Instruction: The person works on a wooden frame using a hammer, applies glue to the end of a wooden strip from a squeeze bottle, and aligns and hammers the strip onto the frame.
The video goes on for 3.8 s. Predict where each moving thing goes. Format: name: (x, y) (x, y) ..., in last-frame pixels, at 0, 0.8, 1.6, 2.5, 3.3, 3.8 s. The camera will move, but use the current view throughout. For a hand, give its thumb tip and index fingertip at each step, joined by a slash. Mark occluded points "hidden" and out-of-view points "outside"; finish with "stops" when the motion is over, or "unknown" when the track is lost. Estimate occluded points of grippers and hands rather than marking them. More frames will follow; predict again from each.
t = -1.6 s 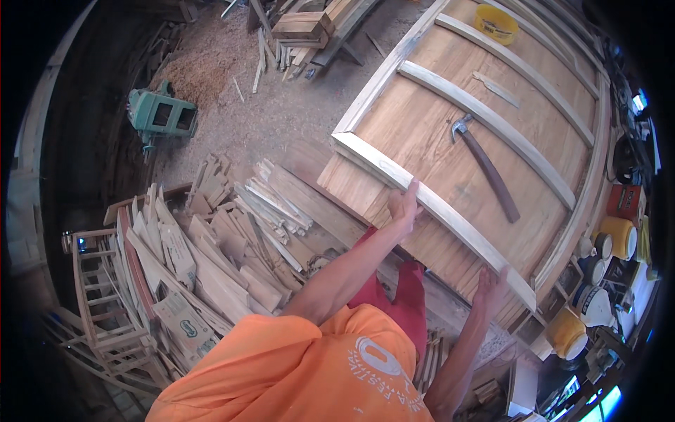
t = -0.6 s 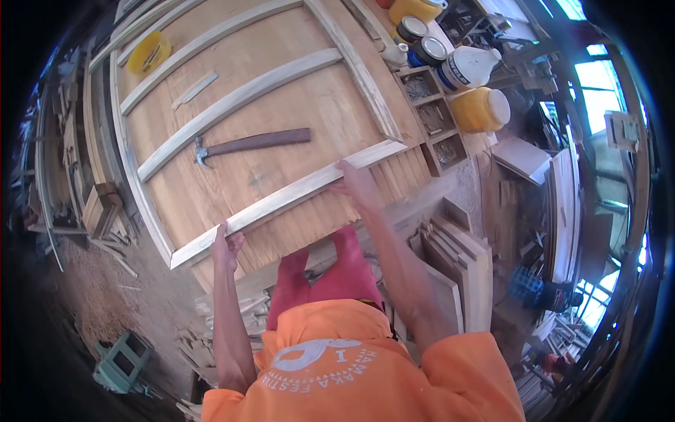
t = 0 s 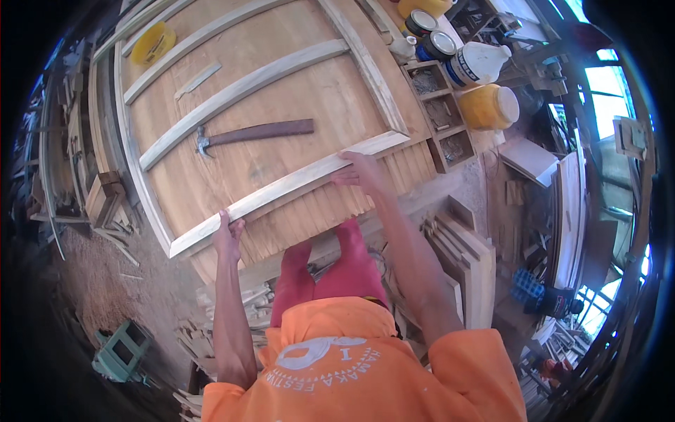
pale wooden strip with mitred ends: (285, 187) (288, 184) (301, 180) (303, 179) (246, 204) (233, 215)
left hand: (222, 208)/(231, 212) (232, 210)/(237, 216) (336, 174)/(327, 153) (335, 173)/(329, 153) (147, 218)/(135, 221) (157, 204)/(155, 198)
right hand: (343, 148)/(340, 159) (367, 140)/(364, 155) (376, 103)/(390, 103) (378, 101)/(397, 108) (275, 206)/(259, 183) (223, 229)/(204, 217)

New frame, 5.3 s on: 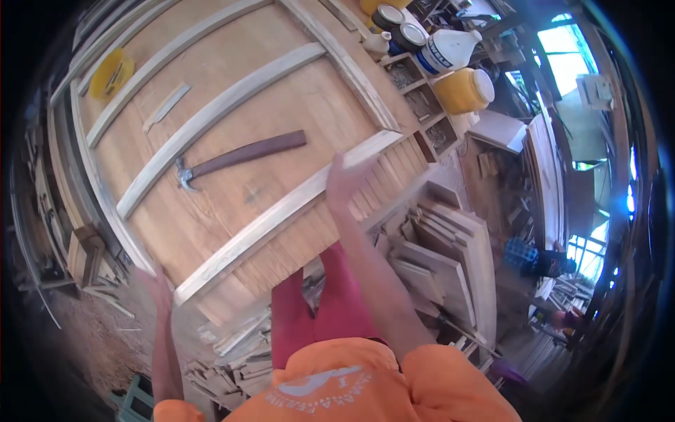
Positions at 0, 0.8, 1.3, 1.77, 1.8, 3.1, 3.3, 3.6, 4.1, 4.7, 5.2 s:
claw hammer with dark wooden handle: (239, 154) (239, 154) (245, 156) (244, 155) (244, 155) (244, 155) (244, 155) (250, 151) (220, 231) (389, 230) (360, 186)
pale wooden strip with mitred ends: (283, 211) (298, 201) (331, 177) (330, 177) (330, 177) (287, 202) (292, 207) (291, 208) (289, 202) (319, 188) (323, 184)
left hand: (158, 262)/(140, 258) (254, 216)/(222, 196) (363, 180)/(347, 144) (365, 166)/(355, 143) (366, 165)/(358, 144) (367, 158)/(379, 117) (382, 161)/(391, 121) (382, 161)/(390, 119) (379, 159)/(389, 119) (375, 157)/(389, 113) (375, 153)/(392, 113)
right hand: (347, 156)/(384, 159) (353, 156)/(386, 158) (241, 161)/(240, 148) (345, 89)/(362, 71) (355, 89)/(369, 74) (383, 146)/(382, 142) (312, 264)/(299, 250) (243, 160)/(237, 136) (227, 238)/(219, 224) (409, 215)/(390, 219) (395, 179)/(375, 173)

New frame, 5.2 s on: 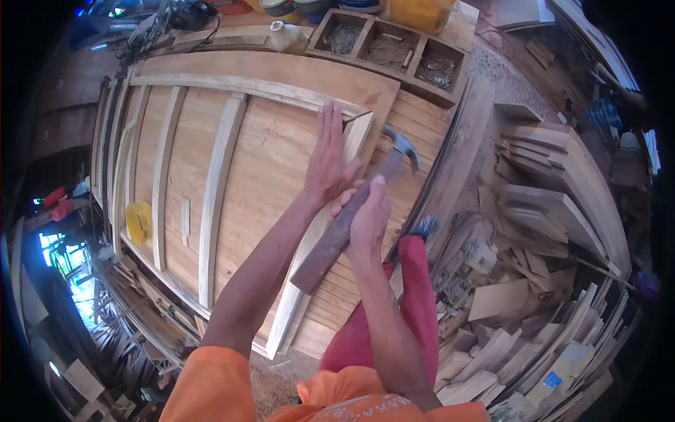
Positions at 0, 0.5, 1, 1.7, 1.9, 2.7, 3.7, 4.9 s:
claw hammer with dark wooden handle: (359, 206) (363, 207) (361, 204) (357, 206) (361, 209) (362, 209) (361, 213) (431, 219)
pale wooden strip with mitred ends: (313, 232) (315, 232) (311, 233) (312, 230) (313, 231) (315, 232) (312, 236) (310, 248)
right hand: (388, 178)/(362, 185) (387, 180)/(362, 187) (384, 176)/(361, 184) (388, 177)/(367, 180) (382, 174)/(361, 181) (385, 176)/(362, 181) (383, 177)/(362, 182) (420, 204)/(415, 207)

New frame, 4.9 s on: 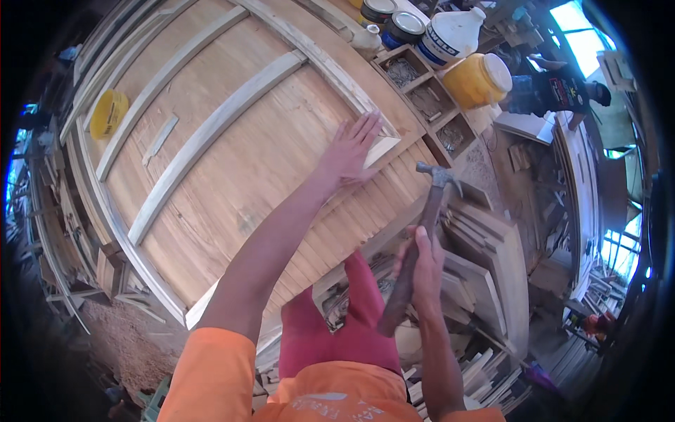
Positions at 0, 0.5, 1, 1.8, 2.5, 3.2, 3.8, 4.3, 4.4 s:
claw hammer with dark wooden handle: (420, 241) (377, 218) (450, 253) (193, 247) (187, 228) (178, 266) (189, 229) stops
pale wooden strip with mitred ends: (287, 226) (311, 218) (270, 245) (222, 292) (216, 294) (217, 289) (222, 286) stops
left hand: (378, 166)/(382, 116) (375, 168)/(385, 119) (381, 181)/(354, 134) (210, 316)/(183, 314) (201, 312)/(181, 311) (195, 293)/(195, 313) (196, 294)/(200, 316) (202, 305)/(199, 308) (205, 303)/(199, 309)
right hand: (419, 226)/(408, 227) (399, 193)/(380, 194) (435, 233)/(430, 221) (203, 249)/(205, 238) (190, 231)/(185, 214) (171, 286)/(161, 301) (199, 228)/(187, 213) (216, 299)/(198, 297) (217, 298)/(201, 298)

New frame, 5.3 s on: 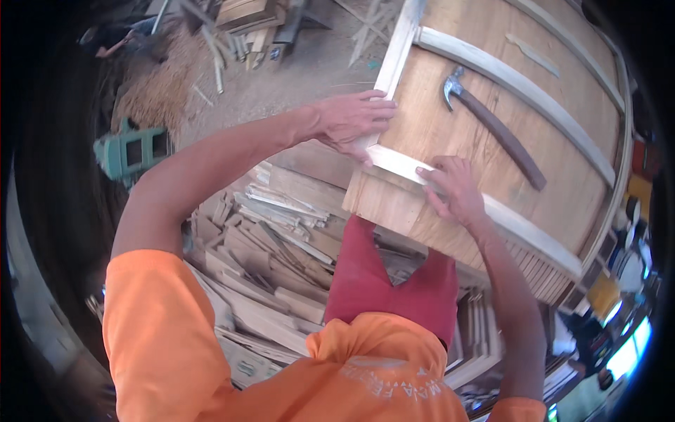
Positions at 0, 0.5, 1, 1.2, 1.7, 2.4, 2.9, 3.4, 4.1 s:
claw hammer with dark wooden handle: (496, 127) (496, 127) (503, 129) (525, 142) (315, 249) (284, 166) (290, 158) (289, 168) (283, 211)
left hand: (369, 158)/(389, 120) (402, 174)/(447, 145) (399, 168)/(441, 142) (398, 171)/(443, 146) (400, 175)/(448, 150) (403, 171)/(447, 147) (402, 171)/(446, 147) (403, 175)/(453, 165) (405, 169)/(456, 156)
right hand: (432, 188)/(426, 167) (435, 184)/(449, 148) (495, 131)/(513, 115) (517, 139)/(528, 132) (340, 247)/(331, 232) (315, 175)/(305, 160) (315, 174)/(305, 157) (312, 181)/(303, 162) (298, 218)/(291, 202)

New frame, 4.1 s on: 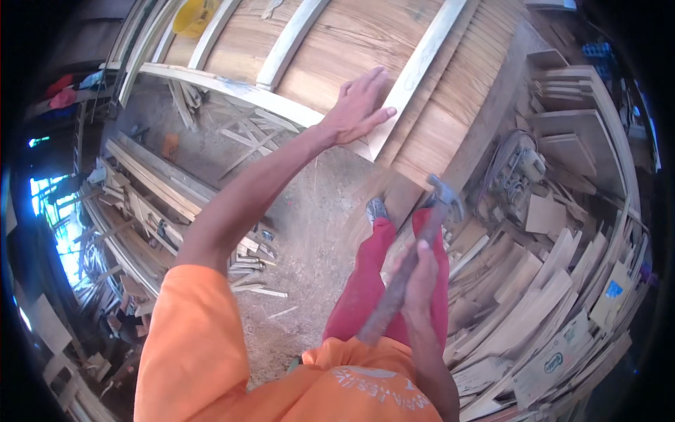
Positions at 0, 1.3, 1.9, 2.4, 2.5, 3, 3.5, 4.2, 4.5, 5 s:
claw hammer with dark wooden handle: (413, 253) (467, 269) (371, 235) (382, 220) (384, 221) (378, 215) (410, 238) (383, 222) (405, 228) (382, 209)
pale wooden strip with mitred ends: (435, 37) (427, 57) (427, 57) (417, 67) (417, 69) (412, 69) (408, 66) (414, 75) stops
left hand: (391, 116)/(380, 69) (345, 144)/(379, 107) (349, 153)/(382, 110) (344, 153)/(383, 123) (343, 152)/(383, 123) (340, 151)/(381, 123) (336, 149)/(379, 122) (342, 151)/(386, 129) (343, 149)/(383, 124) (340, 149)/(378, 128)
right hand: (425, 240)/(407, 243) (473, 261)/(457, 249) (376, 237)/(374, 226) (383, 223)/(380, 215) (385, 223)/(381, 215) (379, 221)/(375, 213) (401, 234)/(395, 224) (383, 227)/(379, 215) (399, 228)/(394, 220) (379, 213)/(378, 205)

